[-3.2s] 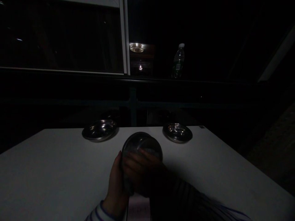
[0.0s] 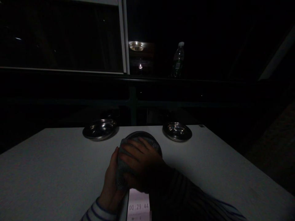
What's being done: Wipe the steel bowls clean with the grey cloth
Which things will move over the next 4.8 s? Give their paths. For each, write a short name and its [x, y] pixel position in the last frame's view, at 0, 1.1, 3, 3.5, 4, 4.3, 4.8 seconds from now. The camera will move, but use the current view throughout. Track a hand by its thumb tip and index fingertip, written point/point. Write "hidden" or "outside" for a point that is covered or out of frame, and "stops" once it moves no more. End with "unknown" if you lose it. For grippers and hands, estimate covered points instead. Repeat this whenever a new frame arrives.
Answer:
steel bowl: [141, 153] [133, 151] [143, 148] stops
grey cloth: [131, 161] [171, 150] [172, 152] [167, 145] [164, 140] stops
left hand: [122, 149]/[128, 148] [113, 143]/[120, 140] [166, 137]/[164, 140] [158, 130]/[155, 131] [168, 140]/[160, 125] [156, 129]/[158, 129] [145, 123]/[146, 123]
right hand: [121, 179]/[117, 157] [174, 145]/[169, 139] [177, 142]/[170, 140] [175, 132]/[172, 131] [166, 127]/[158, 123] [169, 128]/[163, 124] [183, 124]/[176, 123]

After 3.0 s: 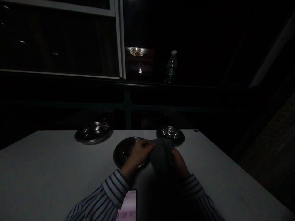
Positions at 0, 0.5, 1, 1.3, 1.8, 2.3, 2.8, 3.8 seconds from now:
grey cloth: [162, 157] [157, 150] [154, 145] [153, 147] [153, 145] [155, 136] [160, 143] [146, 144]
left hand: [156, 142]/[155, 144] [148, 134]/[147, 135] [157, 145]/[151, 129] [145, 133]/[149, 133] [135, 127]/[137, 127] [130, 126]/[127, 123] [140, 133]/[140, 134] [145, 134]/[149, 134]
right hand: [167, 147]/[161, 145] [165, 136]/[163, 135] [155, 131]/[149, 127] [158, 132]/[154, 129] [172, 128]/[166, 127] [181, 123]/[178, 123] [186, 119]/[183, 120] [154, 164]/[143, 155]

